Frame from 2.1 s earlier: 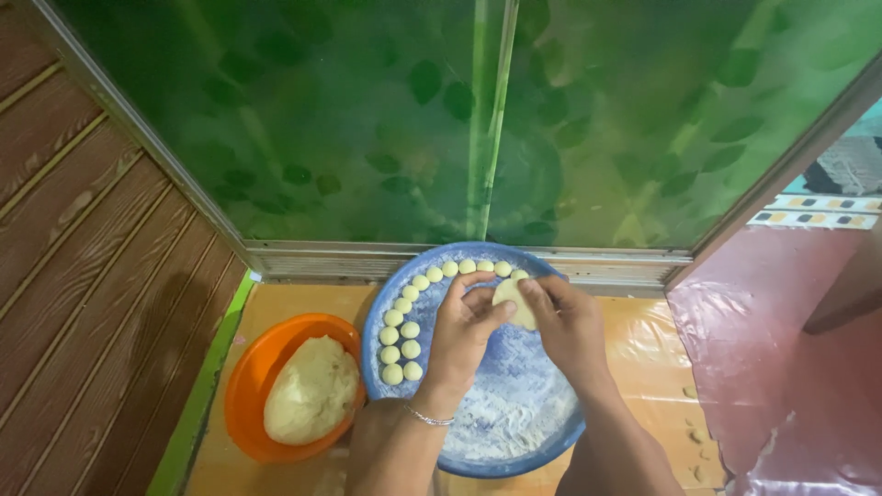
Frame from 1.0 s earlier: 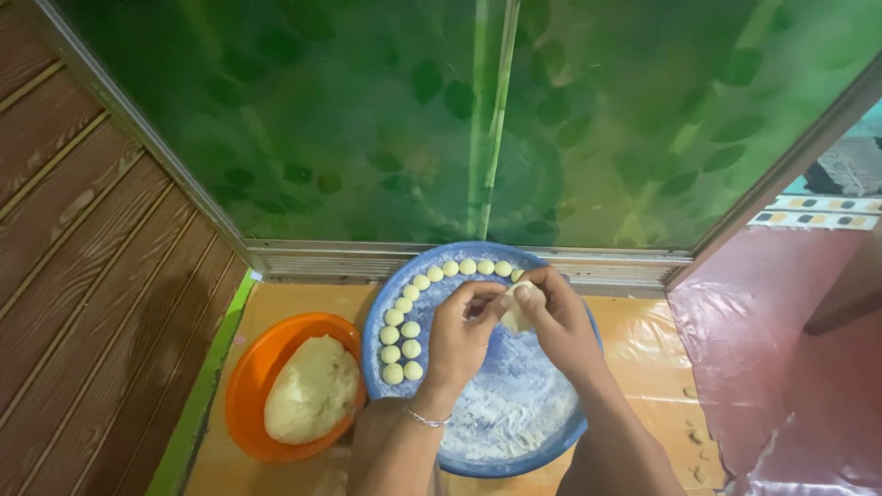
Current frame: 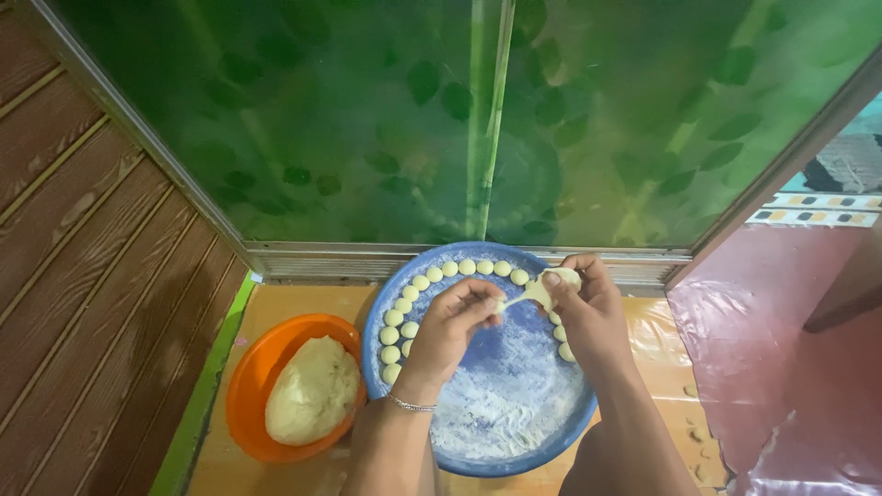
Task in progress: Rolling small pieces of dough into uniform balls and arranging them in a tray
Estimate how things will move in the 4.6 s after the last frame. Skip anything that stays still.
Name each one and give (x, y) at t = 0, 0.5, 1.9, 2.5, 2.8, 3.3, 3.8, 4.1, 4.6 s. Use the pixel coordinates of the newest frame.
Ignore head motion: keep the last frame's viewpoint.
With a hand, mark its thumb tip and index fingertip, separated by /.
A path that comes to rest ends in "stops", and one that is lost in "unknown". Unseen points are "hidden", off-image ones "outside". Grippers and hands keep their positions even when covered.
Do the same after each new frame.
small flattened piece of dough: (546, 287) (525, 305) (525, 287) (512, 302) stops
left hand: (496, 302)/(504, 293) (508, 304)/(508, 305) (503, 291)/(504, 276) (508, 296)/(510, 293) (491, 279)/(494, 278) (501, 296)/(504, 289) (509, 287)/(505, 312) (507, 291)/(510, 291) (504, 286)/(503, 274)
right hand: (550, 277)/(560, 274) (524, 300)/(531, 287) (544, 289)/(532, 274) (512, 315)/(510, 278) (510, 294)/(505, 289) (523, 296)/(515, 283) (519, 287)/(514, 301) (541, 276)/(513, 288) (520, 286)/(513, 306)

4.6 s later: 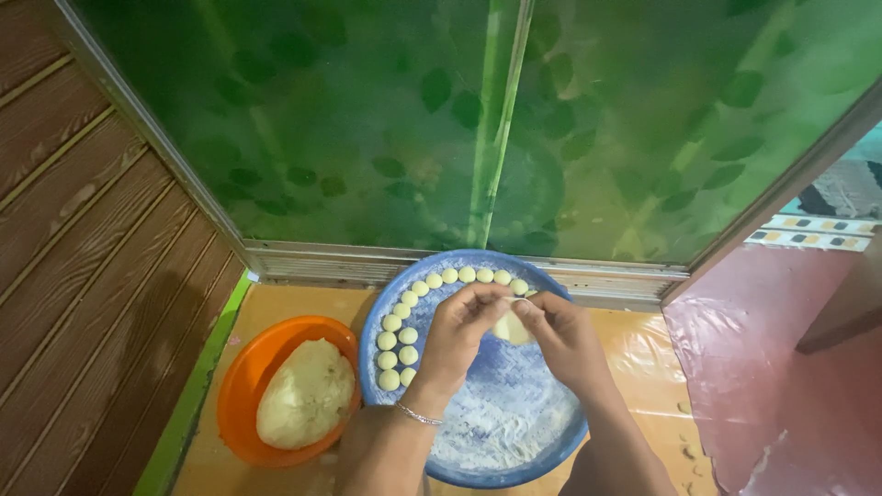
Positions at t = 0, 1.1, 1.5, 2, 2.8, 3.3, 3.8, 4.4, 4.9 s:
left hand: (510, 302)/(508, 289) (515, 302)/(514, 296) (512, 296)/(518, 299) (515, 303)/(516, 300) (503, 301)/(514, 311) (498, 294)/(507, 310) (509, 304)/(516, 319) (505, 299)/(509, 299) (501, 299)/(504, 296)
right hand: (526, 302)/(517, 322) (550, 292)/(522, 302) (550, 292)/(520, 300) (551, 293)/(527, 298) (522, 304)/(516, 307) (523, 302)/(516, 319) (528, 300)/(512, 316) (529, 299)/(522, 313) (520, 310)/(519, 309)

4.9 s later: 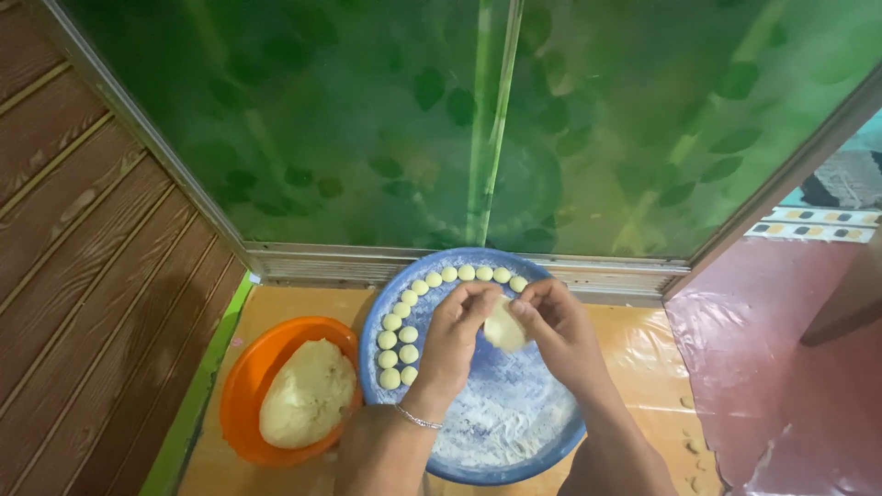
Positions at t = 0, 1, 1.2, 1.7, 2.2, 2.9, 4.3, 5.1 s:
left hand: (498, 297)/(501, 293) (503, 300)/(490, 277) (512, 307)/(512, 301) (515, 307)/(515, 310) (482, 290)/(493, 300) (501, 298)/(511, 302) (499, 298)/(503, 313) (500, 297)/(507, 311)
right hand: (517, 307)/(516, 307) (528, 296)/(519, 304) (545, 290)/(518, 299) (533, 294)/(517, 300) (532, 294)/(511, 299) (546, 289)/(527, 291) (521, 299)/(510, 311) (545, 291)/(509, 307)

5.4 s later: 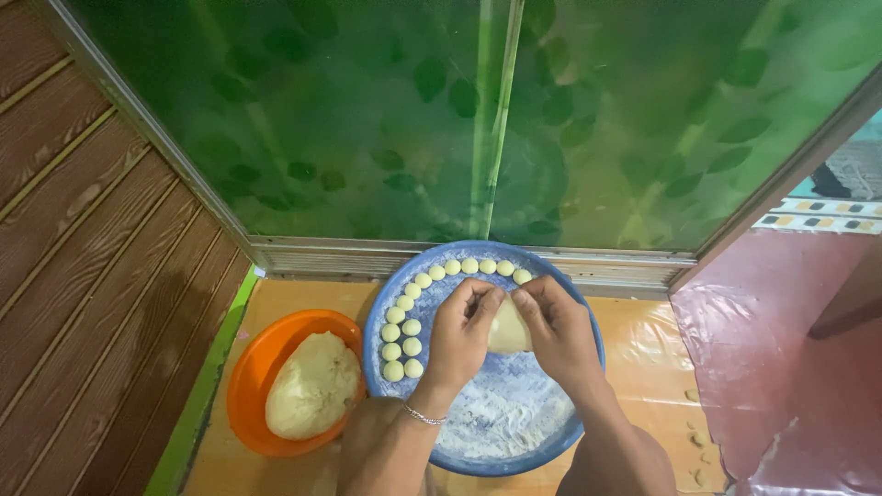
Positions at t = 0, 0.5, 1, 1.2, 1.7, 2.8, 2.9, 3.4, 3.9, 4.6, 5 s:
small flattened piece of dough: (509, 327) (507, 329) (505, 328) (518, 325) (514, 328) (525, 339) (530, 341) (549, 350) (512, 322) (520, 301) (526, 315)
left hand: (498, 289)/(504, 302) (499, 292)/(506, 301) (496, 293)/(500, 304) (509, 303)/(513, 304) (511, 303)/(515, 317) (514, 309)/(517, 318) (509, 319)/(516, 322) (533, 327)/(543, 322) (514, 303)/(521, 305) (500, 288)/(495, 278) (516, 297)/(508, 271)
right hand: (526, 294)/(516, 303) (519, 298)/(511, 309) (519, 298)/(516, 313) (538, 292)/(530, 298) (527, 294)/(527, 299) (532, 298)/(537, 316) (547, 301)/(539, 316) (562, 321)/(559, 328) (531, 290)/(521, 306) (546, 280)/(543, 282) (540, 281)/(538, 291)

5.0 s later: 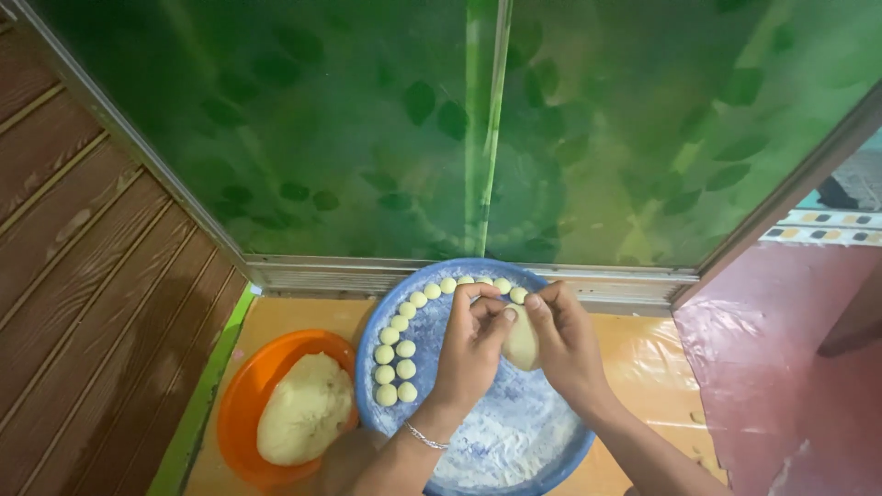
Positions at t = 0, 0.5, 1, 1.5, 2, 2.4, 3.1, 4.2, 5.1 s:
small flattened piece of dough: (521, 338) (502, 349) (510, 336) (532, 335) (512, 344) (503, 337) (523, 338) (515, 348) (518, 332)
left hand: (510, 319)/(501, 292) (507, 318)/(515, 312) (504, 324)/(511, 332) (511, 327)/(521, 325) (504, 319)/(511, 314) (497, 315)/(504, 323) (511, 323)/(518, 327) (508, 320)/(509, 324) (501, 314)/(509, 323)
right hand: (535, 303)/(533, 312) (526, 312)/(510, 319) (554, 301)/(523, 289) (547, 305)/(539, 312) (529, 312)/(523, 313) (540, 305)/(515, 309) (545, 302)/(538, 321) (544, 297)/(526, 318) (532, 310)/(526, 317)

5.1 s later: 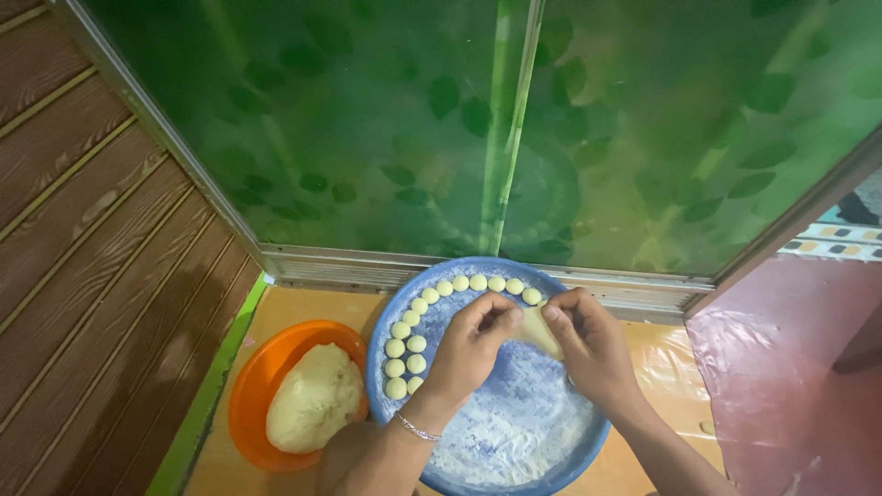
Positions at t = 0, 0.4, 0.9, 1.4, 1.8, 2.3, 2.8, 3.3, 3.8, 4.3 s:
small flattened piece of dough: (535, 331) (519, 337) (527, 334) (520, 337) (539, 337) (515, 339) (513, 339) (518, 341) (536, 336) (524, 350)
left hand: (519, 311)/(525, 321) (523, 320)/(526, 320) (519, 327)/(522, 307) (523, 329)/(527, 327) (526, 318)/(522, 306) (520, 310)/(518, 314) (514, 309)/(516, 313) (516, 317)/(518, 312) (521, 315)/(524, 321) (527, 315)/(527, 319)
right hand: (550, 310)/(543, 316) (566, 306)/(534, 306) (545, 316)/(546, 315) (543, 322)/(542, 308) (547, 312)/(547, 312) (536, 322)/(519, 323) (559, 308)/(538, 320) (566, 305)/(523, 303) (559, 305)/(540, 318) (545, 306)/(528, 327)

